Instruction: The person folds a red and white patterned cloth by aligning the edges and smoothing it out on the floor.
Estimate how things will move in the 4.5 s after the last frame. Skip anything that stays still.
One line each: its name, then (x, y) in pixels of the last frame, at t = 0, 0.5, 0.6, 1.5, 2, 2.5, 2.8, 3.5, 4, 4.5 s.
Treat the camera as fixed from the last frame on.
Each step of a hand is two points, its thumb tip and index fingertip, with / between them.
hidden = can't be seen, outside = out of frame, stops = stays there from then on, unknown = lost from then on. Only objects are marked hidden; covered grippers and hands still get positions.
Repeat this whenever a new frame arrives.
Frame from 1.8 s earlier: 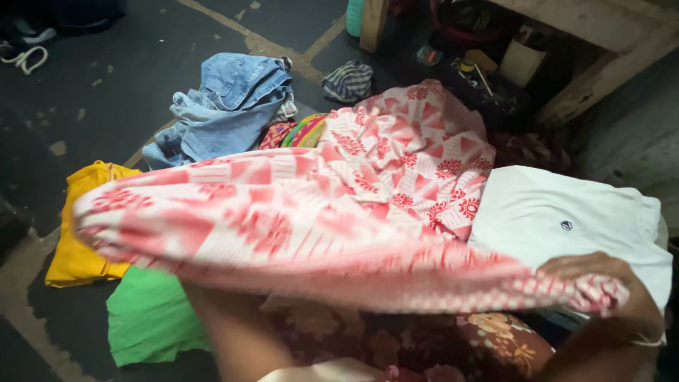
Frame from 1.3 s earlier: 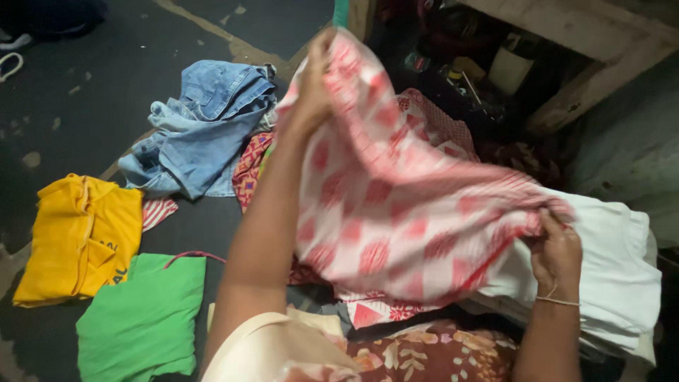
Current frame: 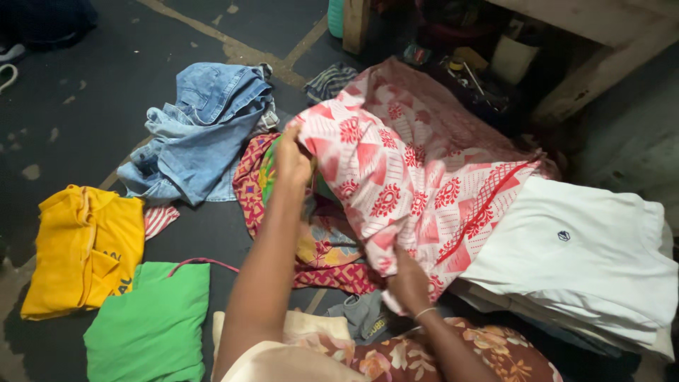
red and white patterned cloth: (414, 186) (370, 189) (370, 191) (322, 228) (345, 199) (345, 193) stops
left hand: (294, 124)/(298, 120) (262, 182)/(276, 181) (281, 185)/(286, 185) (200, 217)/(201, 205) (269, 153)/(257, 143) (270, 198)/(251, 207) (267, 199)/(237, 201) (197, 206)/(192, 208) (238, 182)/(221, 177) (335, 222)/(333, 223)
right hand: (388, 275)/(396, 253) (444, 273)/(438, 270) (433, 276)/(430, 275) (446, 312)/(437, 300) (441, 231)/(452, 212) (373, 271)/(372, 236) (401, 278)/(423, 233) (412, 244)/(418, 223) (410, 257)/(420, 225) (407, 265)/(419, 224)

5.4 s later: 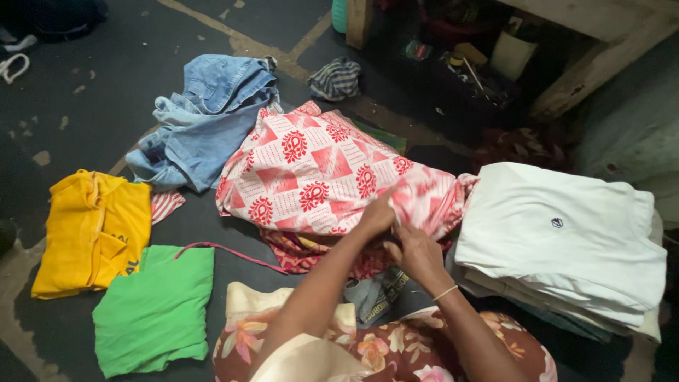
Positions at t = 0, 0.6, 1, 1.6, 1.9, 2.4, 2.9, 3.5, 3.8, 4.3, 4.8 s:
red and white patterned cloth: (334, 178) (410, 114) (330, 144) (317, 177) (368, 193) (363, 193) (329, 201) (343, 215) (340, 220) stops
left hand: (391, 210)/(398, 189) outside (224, 142)/(231, 121) (305, 182)/(296, 168) (345, 241)/(348, 220) (308, 200)/(297, 191) (319, 194)/(291, 154) (371, 234)/(336, 188) (366, 238)/(333, 192) stops
right hand: (387, 245)/(395, 231) (333, 280)/(332, 269) (351, 282)/(350, 272) (365, 277)/(364, 272) (364, 278)/(363, 271) (381, 234)/(385, 217) (349, 230)/(338, 224) (416, 224)/(417, 217) (403, 194)/(407, 182) (363, 181)/(361, 175) (420, 179)/(418, 172)

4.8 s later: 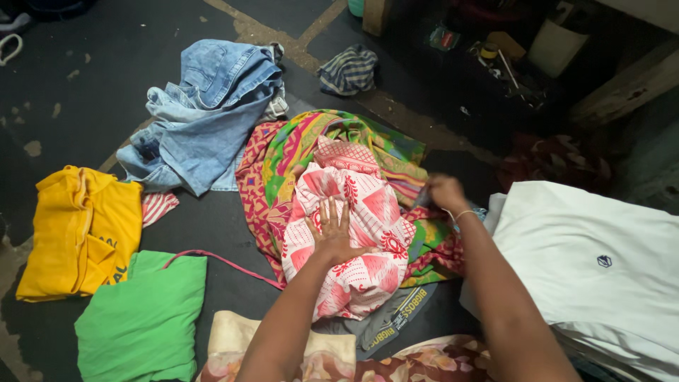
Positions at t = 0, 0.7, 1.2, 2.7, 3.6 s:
red and white patterned cloth: (347, 231) (346, 230) (348, 230) (354, 239) (367, 234)
left hand: (374, 253)/(342, 201) (376, 251)/(343, 201) (373, 254)/(347, 200) (319, 216)/(297, 204) (371, 232)/(363, 231)
right hand: (438, 187)/(437, 178) (411, 195)/(413, 184) (360, 259)/(360, 253) (369, 254)/(381, 236) (358, 270)/(362, 244)

